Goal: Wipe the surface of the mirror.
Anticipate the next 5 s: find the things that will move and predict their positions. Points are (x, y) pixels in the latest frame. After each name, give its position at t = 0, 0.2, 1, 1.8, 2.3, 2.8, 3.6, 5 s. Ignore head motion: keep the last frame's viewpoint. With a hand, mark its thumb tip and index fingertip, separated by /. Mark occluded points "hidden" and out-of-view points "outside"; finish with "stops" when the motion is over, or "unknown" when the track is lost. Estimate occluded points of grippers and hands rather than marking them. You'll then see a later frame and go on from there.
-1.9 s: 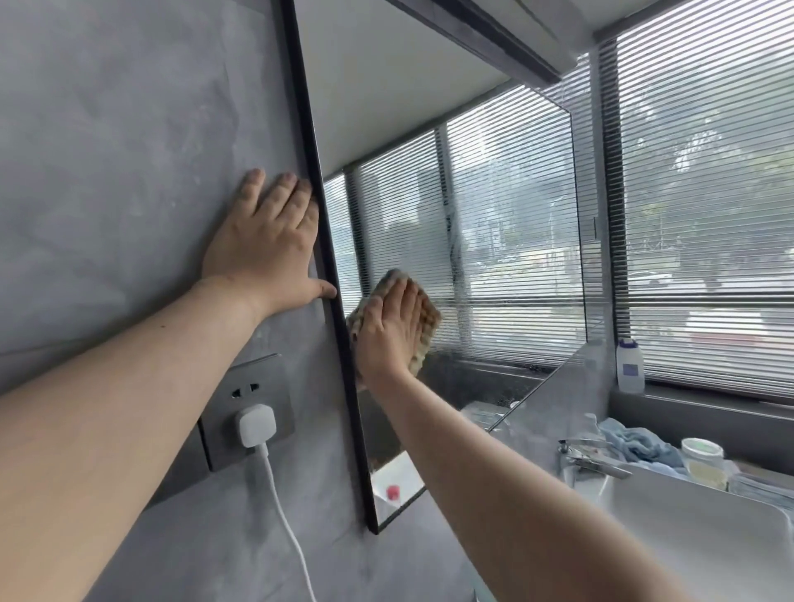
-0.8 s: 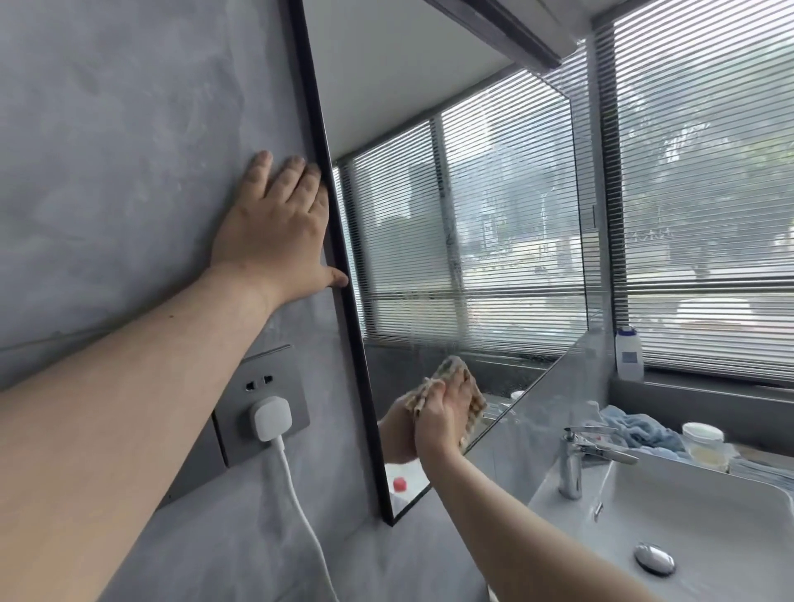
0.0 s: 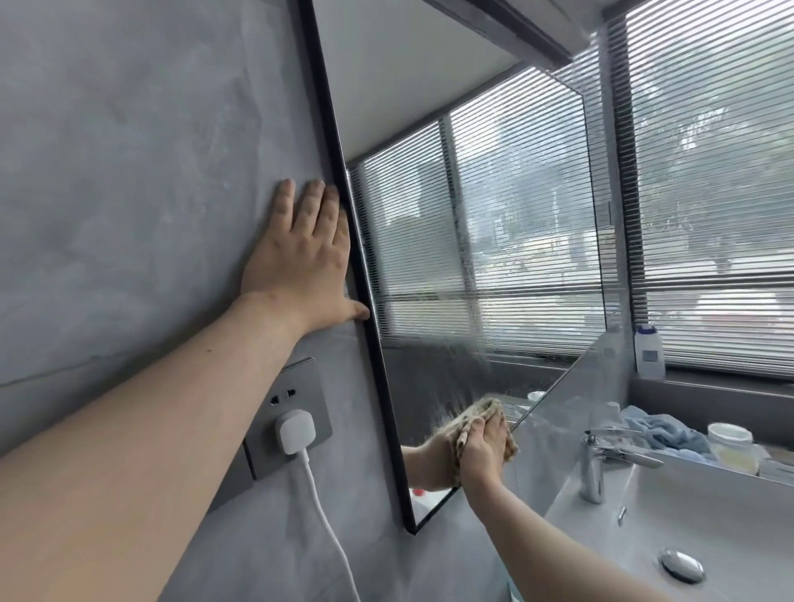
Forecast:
beige and brown checkered cloth: (483, 432) (465, 450) (419, 437) (415, 386) (415, 416) (450, 467) (429, 319) (389, 221)
left hand: (378, 304)/(339, 193) (379, 303)/(340, 195) (378, 304)/(339, 195) (378, 303)/(339, 194) (379, 305)/(339, 196) (378, 307)/(338, 195) (379, 303)/(338, 193) (337, 255)/(322, 198)
right hand: (479, 418)/(498, 408) (455, 437)/(480, 421) (392, 444)/(420, 402) (382, 397)/(412, 353) (384, 424)/(403, 374) (429, 468)/(459, 437) (400, 322)/(426, 279) (373, 233)/(363, 185)

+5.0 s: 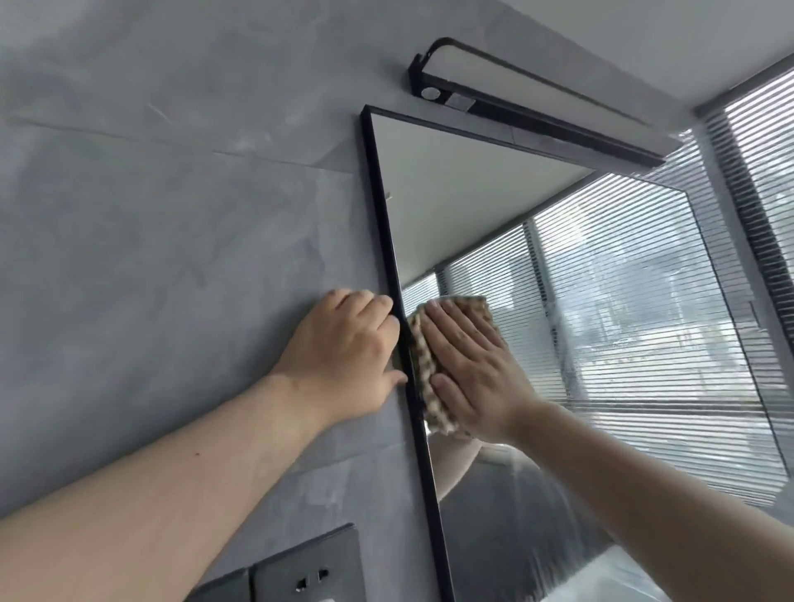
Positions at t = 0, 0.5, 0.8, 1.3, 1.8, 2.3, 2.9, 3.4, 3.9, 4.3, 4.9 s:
beige and brown checkered cloth: (452, 354) (454, 337) (476, 452) (440, 295) (434, 176) (471, 233) (511, 327) (545, 342) (494, 453) (535, 376) (480, 378)
left hand: (393, 390)/(380, 331) (416, 340)/(379, 234) (418, 341)/(381, 232) (417, 337)/(386, 226) (418, 340)/(384, 230) (411, 343)/(361, 260) (410, 343)/(359, 258) (411, 346)/(359, 258) (410, 348)/(364, 257) (410, 348)/(373, 243) (412, 347)/(377, 245)
right hand: (433, 368)/(423, 315) (429, 333)/(428, 281) (455, 463)/(446, 399) (418, 283)/(420, 238) (415, 158)/(418, 122) (456, 220)/(453, 181) (500, 322)/(495, 280) (533, 326)/(541, 290) (482, 460)/(469, 404) (526, 353)/(542, 321) (464, 363)/(474, 316)

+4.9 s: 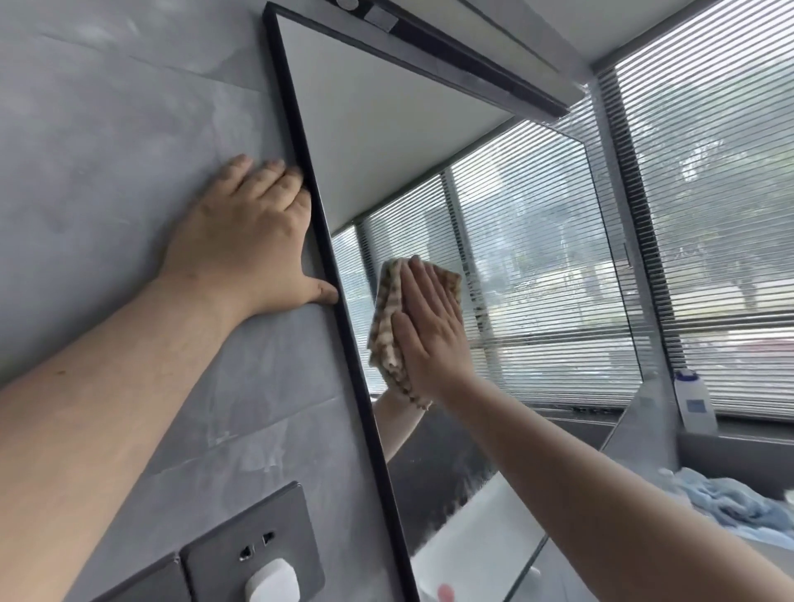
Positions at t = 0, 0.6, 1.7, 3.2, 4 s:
beige and brown checkered cloth: (416, 323) (485, 415) (452, 507) (443, 370) (431, 361)
left hand: (346, 295)/(298, 182) (356, 332)/(319, 219) (370, 392)/(328, 281) (361, 398)/(320, 295) (359, 400)/(323, 304)
right hand: (400, 308)/(407, 261) (479, 403)/(490, 363) (430, 510)/(449, 447) (434, 371)/(441, 327) (420, 354)/(427, 307)

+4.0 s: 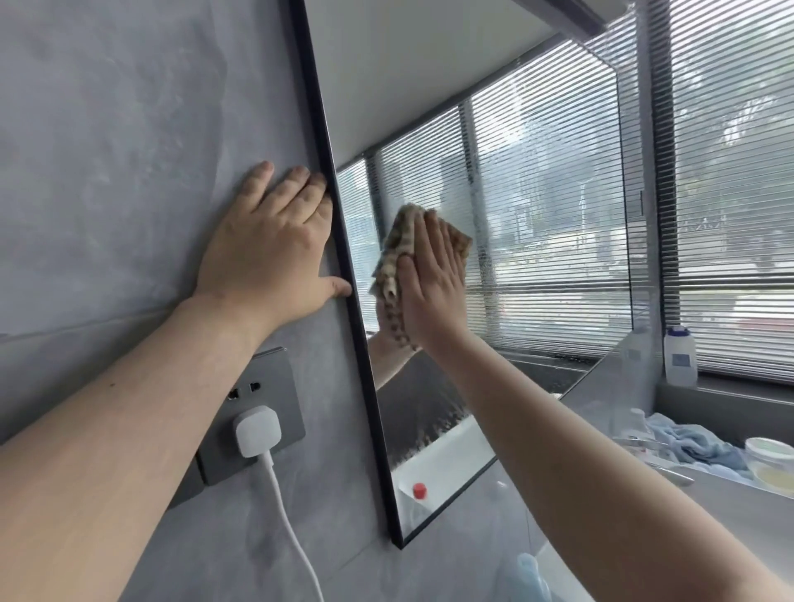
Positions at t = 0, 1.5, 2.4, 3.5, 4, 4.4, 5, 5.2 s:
beige and brown checkered cloth: (421, 264) (472, 452) (524, 377) (516, 399) (419, 480) (463, 353) (503, 409) (500, 407)
left hand: (346, 289)/(316, 192) (375, 327)/(318, 205) (365, 326)/(306, 215) (369, 331)/(310, 209) (371, 328)/(321, 205) (372, 326)/(328, 204) (373, 325)/(330, 202) (357, 338)/(315, 221)
right hand: (409, 255)/(422, 212) (479, 429)/(501, 415) (526, 351)/(535, 347) (517, 381)/(533, 370) (406, 482)/(439, 440) (454, 336)/(479, 312) (504, 377)/(510, 380) (501, 376)/(515, 378)

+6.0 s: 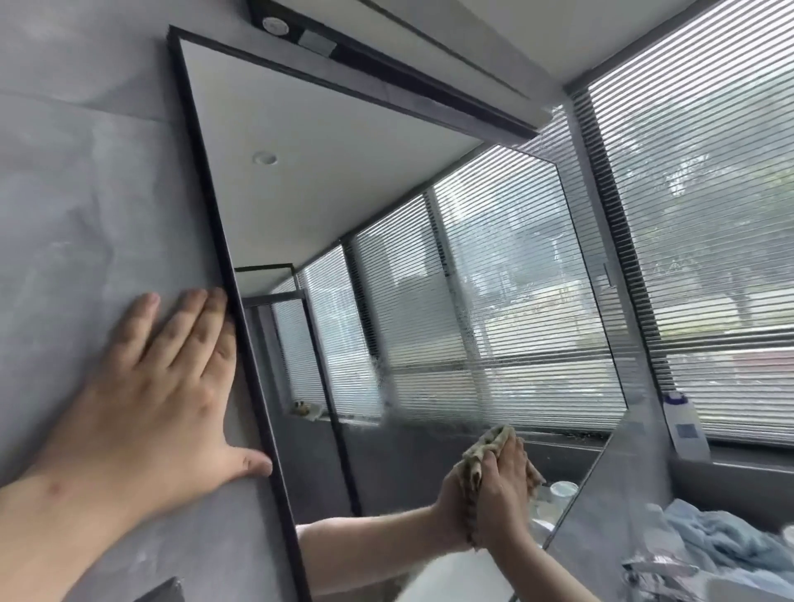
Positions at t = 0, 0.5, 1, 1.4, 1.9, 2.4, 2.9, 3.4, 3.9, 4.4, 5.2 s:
beige and brown checkered cloth: (498, 473) (495, 344) (516, 374) (478, 309) (539, 484) (511, 433) (514, 473) (509, 518) (451, 319) (513, 380) (502, 312)
left hand: (275, 463)/(206, 338) (276, 460)/(205, 342) (276, 451)/(199, 329) (277, 456)/(202, 333) (276, 464)/(210, 332) (276, 458)/(207, 328) (277, 463)/(215, 321) (278, 460)/(209, 330) (278, 459)/(207, 348) (255, 346)/(188, 222) (248, 250)/(178, 162)
right hand: (491, 453)/(513, 431) (485, 317)/(502, 308) (503, 352)/(514, 342) (462, 290)/(482, 272) (531, 458)/(538, 447) (499, 412)/(520, 393) (505, 457)/(525, 433) (502, 498)/(522, 477) (433, 301)/(458, 276) (500, 350)/(508, 354) (489, 282)/(503, 286)

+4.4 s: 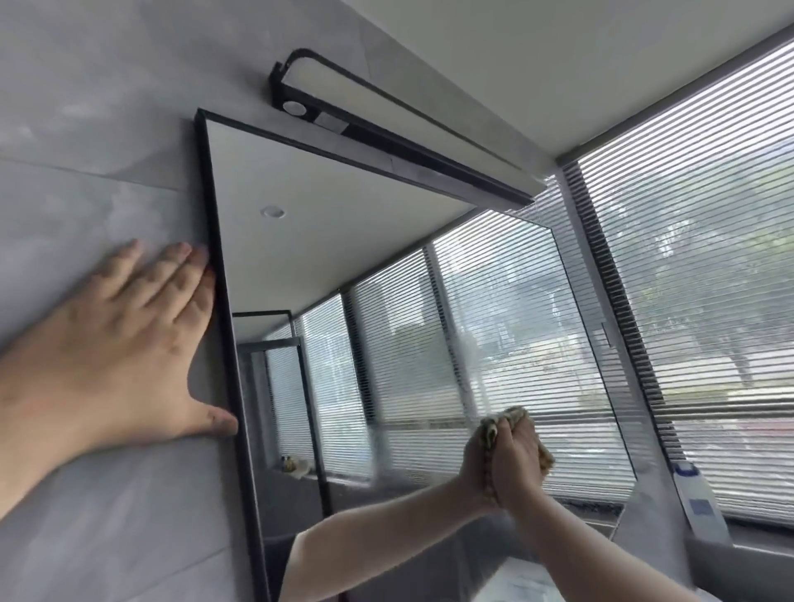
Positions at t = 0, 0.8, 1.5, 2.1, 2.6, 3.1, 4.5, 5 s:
beige and brown checkered cloth: (515, 451) (502, 376) (455, 238) (353, 217) (452, 227) (456, 258) (291, 276) (319, 526)
left hand: (247, 416)/(192, 284) (250, 316)/(191, 226) (243, 324)/(189, 210) (245, 318)/(180, 214) (244, 317)/(180, 214) (246, 322)/(183, 215) (236, 343)/(199, 231) (236, 346)/(201, 235)
right hand: (502, 418)/(510, 421) (489, 345)/(503, 348) (443, 223)/(441, 219) (330, 200)/(337, 159) (432, 203)/(442, 201) (430, 237)/(440, 226) (256, 265)/(265, 211) (278, 545)/(294, 451)

